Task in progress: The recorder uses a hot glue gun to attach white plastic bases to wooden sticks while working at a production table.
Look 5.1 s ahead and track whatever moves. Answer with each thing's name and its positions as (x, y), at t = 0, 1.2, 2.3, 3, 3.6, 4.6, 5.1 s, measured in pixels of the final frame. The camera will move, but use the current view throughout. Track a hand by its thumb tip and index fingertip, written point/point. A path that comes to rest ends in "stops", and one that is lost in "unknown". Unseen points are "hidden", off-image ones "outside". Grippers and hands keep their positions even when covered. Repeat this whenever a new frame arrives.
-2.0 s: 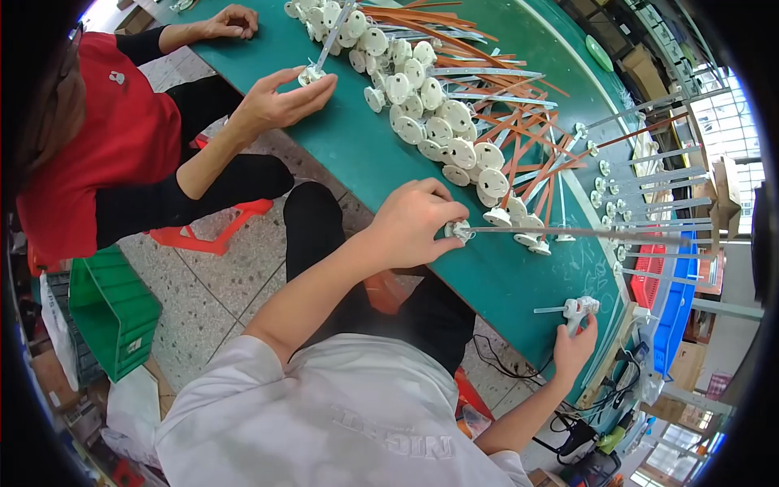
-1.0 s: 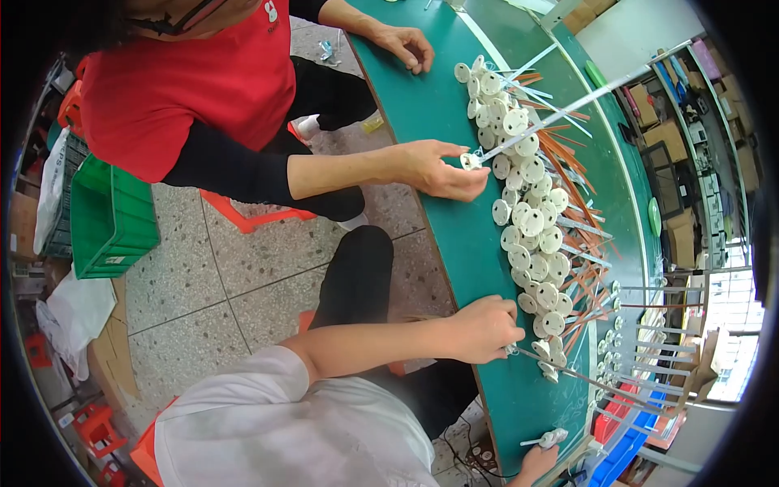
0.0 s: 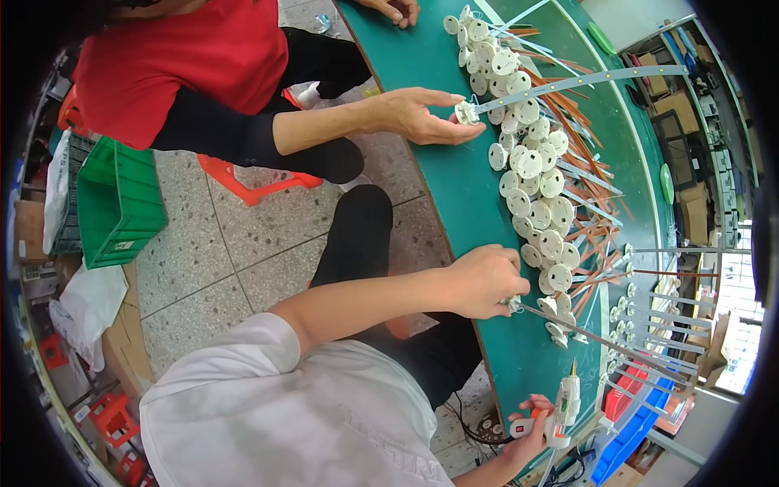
white hot glue gun: (565, 407) (535, 362) (533, 352) stops
LED strip with round white base: (590, 336) (589, 330) (584, 323) (591, 321) (596, 319) (594, 306) (591, 296)
left hand: (505, 313)/(520, 295) (502, 307)/(519, 291) (504, 307)/(519, 291) (503, 306)/(521, 288) stops
right hand: (547, 408)/(541, 406) (517, 369)/(522, 373) (520, 356)/(524, 360) (519, 354)/(523, 359) (517, 356)/(522, 361) (517, 355)/(521, 359) (516, 352)/(521, 366)

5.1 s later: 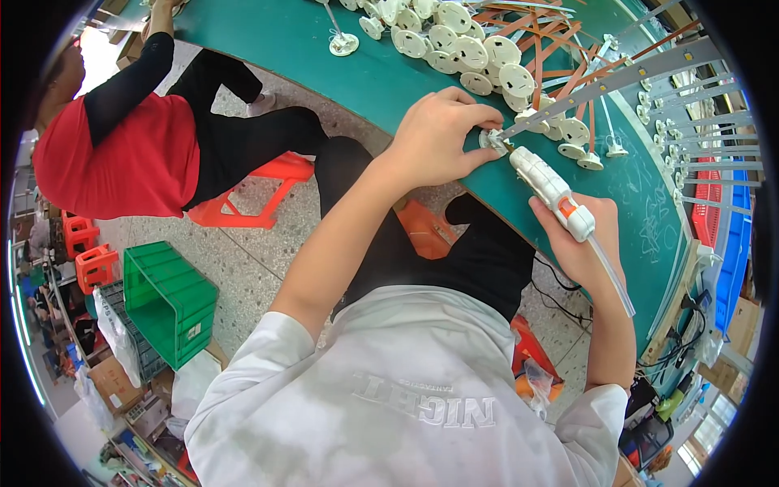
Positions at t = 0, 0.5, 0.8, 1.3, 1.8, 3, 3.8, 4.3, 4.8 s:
white hot glue gun: (551, 192) (552, 193) (551, 192) (551, 193) (546, 188) (539, 183) (544, 183) (548, 178) (547, 177)
LED strip with round white base: (584, 94) (586, 93) (587, 93) (590, 94) (583, 87) (517, 88) (534, 88) (529, 85) (534, 80)
right hand: (539, 202)/(558, 217) (538, 201)/(557, 218) (537, 200)/(557, 216) (538, 204)/(554, 217) (535, 199)/(551, 210) (530, 198)/(544, 205) (536, 198)/(550, 206) (538, 194)/(550, 201) (538, 193)/(549, 198)

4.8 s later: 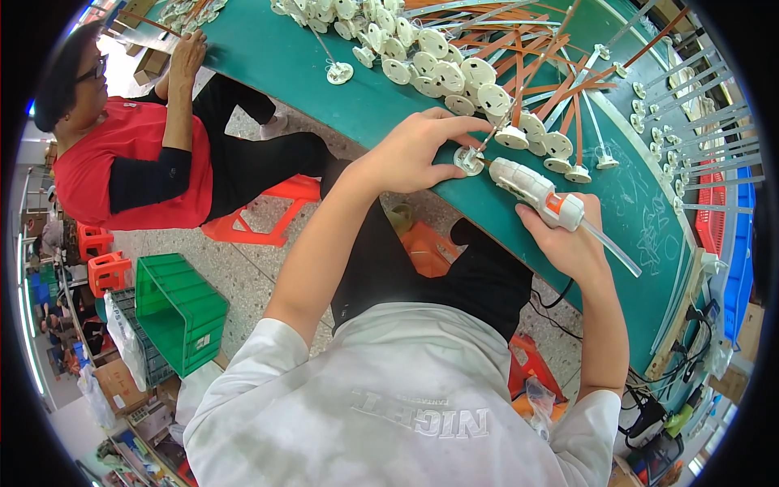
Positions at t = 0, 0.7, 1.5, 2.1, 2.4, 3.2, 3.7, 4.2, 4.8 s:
white hot glue gun: (536, 192) (535, 198) (532, 201) (547, 218) (615, 264) (635, 264) stops
LED strip with round white base: (517, 97) (516, 100) (511, 99) (507, 103) (504, 73) (601, 117) (655, 264) (717, 255) (742, 251)
left hand: (464, 174)/(495, 128) (463, 173)/(495, 127) (463, 174)/(494, 128) (463, 173)/(493, 127) (462, 170)/(480, 131) (507, 207)/(511, 165) (577, 253)/(591, 224) (518, 190)/(483, 197) (418, 225)/(403, 241)
right hand: (526, 209)/(539, 213) (522, 222)/(539, 225) (520, 226)/(539, 229) (548, 233)/(571, 238) (605, 268)/(626, 276) (622, 282)/(645, 274) (610, 244)/(614, 236) (685, 222)/(686, 222) (692, 211)/(693, 218)

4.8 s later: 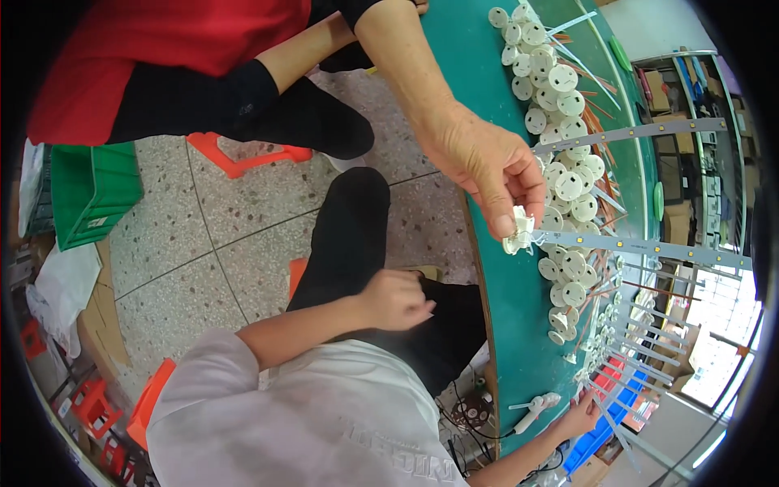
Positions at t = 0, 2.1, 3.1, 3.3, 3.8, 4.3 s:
LED strip with round white base: (615, 135) (615, 135) (615, 135) (615, 135) (627, 139) (615, 405)
left hand: (435, 303)/(414, 307) outside (538, 263)/(521, 267) (541, 264)/(522, 265) (539, 258)/(534, 253) (523, 337)/(553, 308)
right hand: (597, 390)/(594, 392) (492, 451)/(450, 441) (606, 313)/(603, 313) (619, 284)/(617, 285) (536, 139)/(549, 140) (579, 361)/(580, 357)

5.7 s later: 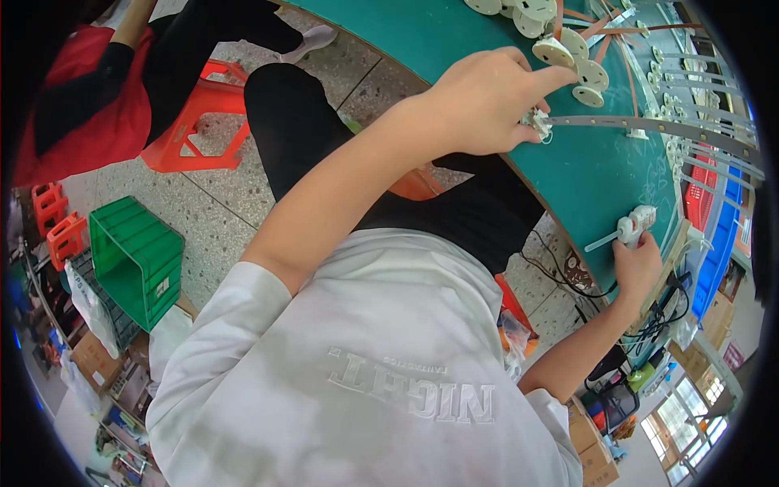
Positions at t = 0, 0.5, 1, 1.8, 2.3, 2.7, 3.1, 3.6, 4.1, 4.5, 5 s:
white hot glue gun: (634, 226) (595, 232) (580, 204) (576, 205) (578, 205) (573, 204) (570, 202) (571, 197) (581, 217) (581, 200) (573, 194)
LED strip with round white base: (639, 124) (637, 120) (636, 123) (635, 128) (644, 128) (675, 141) (677, 146) (681, 134) (669, 163) (676, 115) (669, 85)
right hand: (626, 242)/(643, 231) (568, 243)/(572, 225) (554, 215)/(557, 205) (548, 212)/(555, 208) (551, 211)/(554, 211) (545, 212)/(549, 230) (541, 209)/(548, 230) (540, 204)/(547, 225) (546, 211)/(555, 220) (542, 208)/(552, 223) (538, 203)/(544, 210)

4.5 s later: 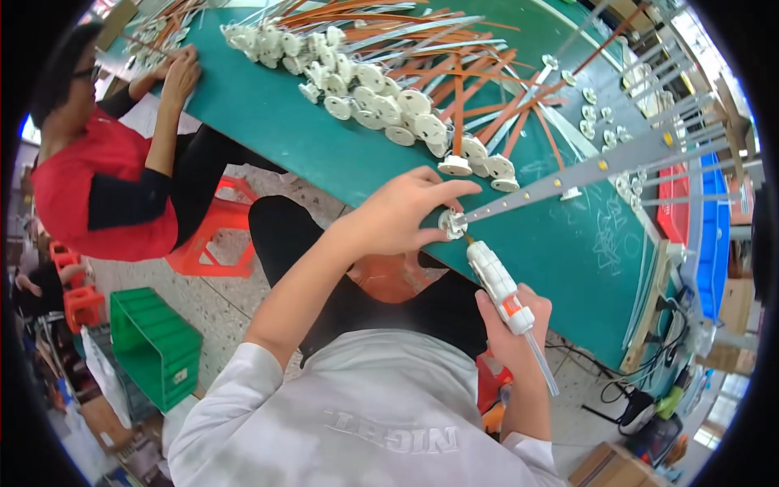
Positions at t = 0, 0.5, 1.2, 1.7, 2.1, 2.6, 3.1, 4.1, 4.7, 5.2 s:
white hot glue gun: (499, 286) (492, 282) (502, 275) (503, 275) (501, 278) (503, 274) (505, 273) (529, 275) (566, 250) (572, 253)
LED strip with round white base: (560, 183) (538, 151) (518, 152) (518, 153) (518, 154) (517, 154) (527, 161) (546, 175) (528, 207) (549, 217)
right hand: (485, 296)/(497, 307) (482, 293)/(489, 297) (484, 291)/(499, 295) (486, 288)/(501, 298) (486, 292)/(503, 301) (487, 289)/(501, 298) (490, 289)/(500, 294) (517, 293)/(531, 300) (552, 271)/(582, 252) (484, 219)/(491, 217)

